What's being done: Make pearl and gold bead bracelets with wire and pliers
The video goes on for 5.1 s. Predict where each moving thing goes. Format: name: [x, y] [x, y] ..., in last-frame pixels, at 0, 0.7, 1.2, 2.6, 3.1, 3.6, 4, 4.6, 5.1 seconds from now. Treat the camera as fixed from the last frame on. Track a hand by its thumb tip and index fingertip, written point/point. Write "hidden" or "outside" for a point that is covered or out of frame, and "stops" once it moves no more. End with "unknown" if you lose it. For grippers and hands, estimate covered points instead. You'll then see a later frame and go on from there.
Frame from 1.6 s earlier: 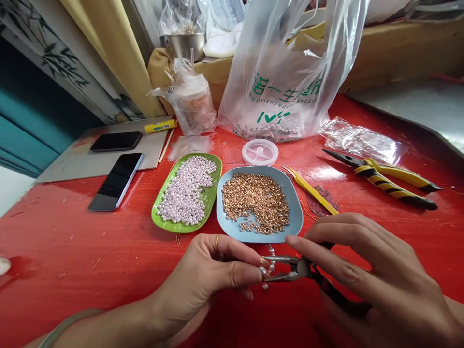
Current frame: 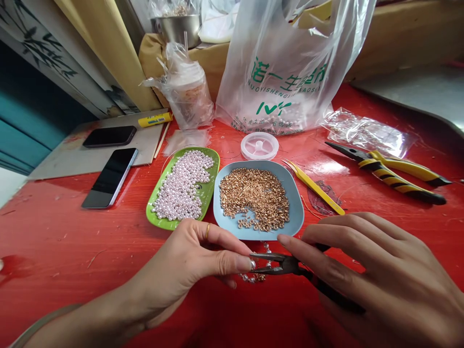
pearl and gold bead bracelet: [260, 273] [259, 273] [261, 272] [262, 272] [261, 273] [260, 276] [270, 286] [271, 283] [256, 289]
black-handled pliers: [296, 266] [295, 264] [300, 271] [303, 272] [303, 268] [318, 300] hidden hidden hidden
left hand: [261, 261]/[257, 262] [260, 264]/[256, 264] [261, 267]/[255, 267] [263, 266]/[256, 266] [262, 266]/[255, 265] [263, 269]/[260, 263] [260, 265]/[261, 263] [262, 298]/[274, 313] [247, 283]/[246, 284]
right hand: [312, 262]/[282, 244] [312, 260]/[279, 244] [315, 261]/[278, 245] [317, 263]/[280, 252] [318, 262]/[281, 248] [343, 338]/[288, 277] outside/[292, 294] [392, 342]/[276, 277] [324, 267]/[283, 219]

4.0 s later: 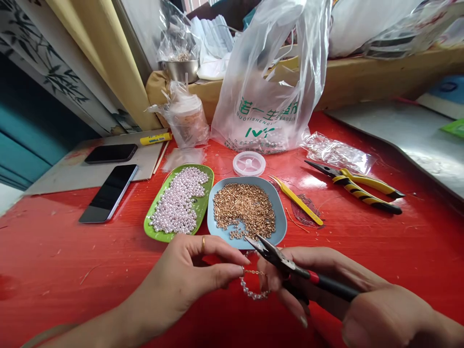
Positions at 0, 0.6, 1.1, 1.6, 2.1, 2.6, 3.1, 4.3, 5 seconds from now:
pearl and gold bead bracelet: [254, 285] [254, 281] [240, 283] [236, 295] [231, 300] [240, 303] [210, 314] [212, 309] [216, 312]
black-handled pliers: [291, 270] [286, 253] [296, 244] [349, 240] [414, 273] stops
yellow and black pliers: [344, 179] [344, 179] [344, 179] [344, 179] [346, 181] [333, 191] [298, 267] [288, 263] [287, 267]
left hand: [246, 268]/[247, 266] [247, 295]/[255, 305] [233, 280]/[231, 279] [238, 278]/[233, 283] [236, 271]/[234, 280] [231, 270]/[228, 276] [215, 283]/[208, 287] [229, 268]/[236, 284] [232, 282]/[244, 278]
right hand: [353, 346]/[270, 289] [341, 319]/[258, 276] [298, 267]/[265, 227] [344, 248]/[345, 218] [353, 191]/[366, 189] [362, 207]/[307, 213] unknown

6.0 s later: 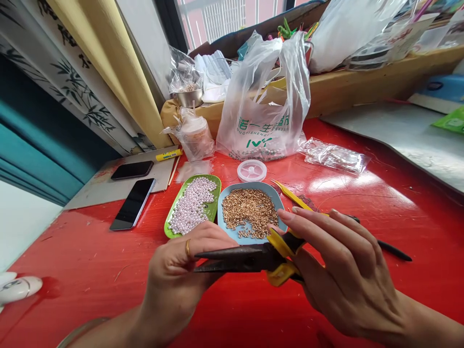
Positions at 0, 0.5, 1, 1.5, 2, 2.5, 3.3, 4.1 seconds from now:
pearl and gold bead bracelet: [231, 276] [233, 277] [249, 278] [253, 281] [258, 285] [254, 281] [250, 277] [248, 274]
yellow and black pliers: [284, 256] [285, 257] [284, 261] [284, 262] [286, 269] [291, 271] [279, 263] [277, 262]
left hand: [240, 258]/[251, 257] [239, 265]/[250, 261] [242, 267]/[252, 267] [242, 264]/[251, 268] [245, 268]/[252, 272] [253, 275]/[258, 274] [244, 265]/[248, 251] [248, 256]/[249, 250]
right hand: [289, 250]/[275, 247] [292, 248]/[273, 244] [296, 252]/[276, 246] [304, 251]/[284, 259] [306, 264]/[296, 271] [298, 257]/[283, 241] [287, 274]/[274, 283] [303, 286]/[248, 256]

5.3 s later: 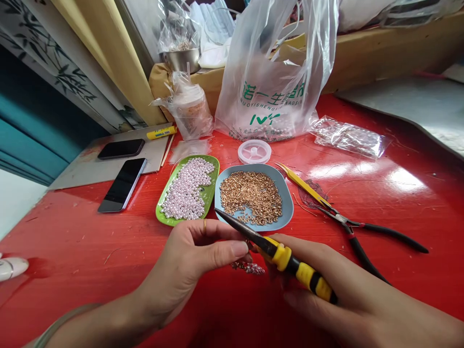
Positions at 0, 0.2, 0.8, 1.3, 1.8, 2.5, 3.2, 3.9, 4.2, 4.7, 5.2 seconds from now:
yellow and black pliers: [281, 256] [281, 256] [283, 257] [279, 258] [284, 246] [360, 159] [367, 157] stops
yellow tweezers: [307, 189] [307, 189] [307, 189] [307, 189] [307, 189] [307, 189] [307, 189] [327, 157] [284, 240] [280, 254] [281, 256]
left hand: [251, 245]/[251, 240] [253, 243]/[255, 244] [252, 246]/[251, 244] [254, 247]/[253, 244] [254, 245]/[255, 236] [246, 262]/[240, 267] [239, 248]/[232, 256] [244, 246]/[238, 254] [242, 250]/[238, 260] [250, 261]/[244, 269] [251, 264]/[251, 270]
right hand: [290, 285]/[249, 252] [293, 291]/[251, 247] [298, 270]/[256, 258] [303, 278]/[274, 277] [322, 254]/[273, 219] [372, 156]/[373, 161] [327, 174]/[329, 182] [316, 162]/[313, 162] [275, 234]/[289, 267] [270, 246]/[269, 268] [260, 253]/[264, 274]

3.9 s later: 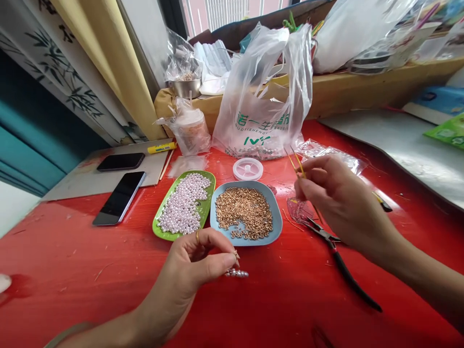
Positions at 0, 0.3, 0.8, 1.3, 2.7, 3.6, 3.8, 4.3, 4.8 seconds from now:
pearl and gold bead bracelet: [236, 270] [237, 270] [242, 277] [242, 277] [239, 280] [251, 271] stops
yellow tweezers: [304, 181] [272, 254] [269, 267] [271, 270] [287, 266] [286, 280] [287, 276] [288, 267] [289, 269]
left hand: [235, 259]/[230, 266] [234, 263]/[229, 271] [241, 273]/[235, 281] [242, 276]/[241, 282] [253, 277]/[251, 282] [253, 287]/[256, 279] [252, 281]/[255, 277] [248, 271]/[246, 269] [247, 270]/[247, 264]
right hand: [298, 184]/[296, 183] [261, 247]/[274, 278] [258, 259]/[258, 279] [250, 265]/[253, 285] [254, 263]/[252, 281] [251, 279]/[250, 291] [254, 275]/[258, 294] stops

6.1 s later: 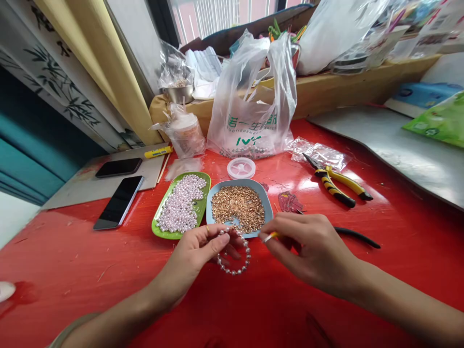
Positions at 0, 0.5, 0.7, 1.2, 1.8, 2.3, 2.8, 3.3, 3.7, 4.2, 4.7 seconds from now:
pearl and gold bead bracelet: [233, 252] [237, 244] [248, 251] [259, 237] [255, 235] [249, 236] [264, 227] [267, 185] [255, 176] [254, 179] [252, 183]
yellow tweezers: [279, 239] [283, 252] stops
small clear plastic pouch: hidden hidden hidden hidden [184, 169] [181, 169] [169, 152] [220, 164] [217, 154] [226, 184] [222, 164]
left hand: [234, 232]/[241, 239] [237, 239]/[244, 244] [245, 248]/[255, 252] [184, 155]/[186, 156] [176, 168]/[174, 166] [179, 168]/[177, 164] [164, 147]/[163, 144] [202, 154]/[217, 160] [213, 177]/[187, 139] [244, 213]/[210, 155] [220, 184]/[216, 178]
right hand: [266, 234]/[260, 243] [252, 264]/[245, 209] [246, 271]/[235, 245] [265, 232]/[253, 231] [263, 227]/[256, 231] [259, 228]/[254, 232] [267, 215]/[259, 215] [254, 150]/[251, 181] [237, 160]/[240, 178] [231, 173]/[239, 194] [236, 167]/[240, 188]

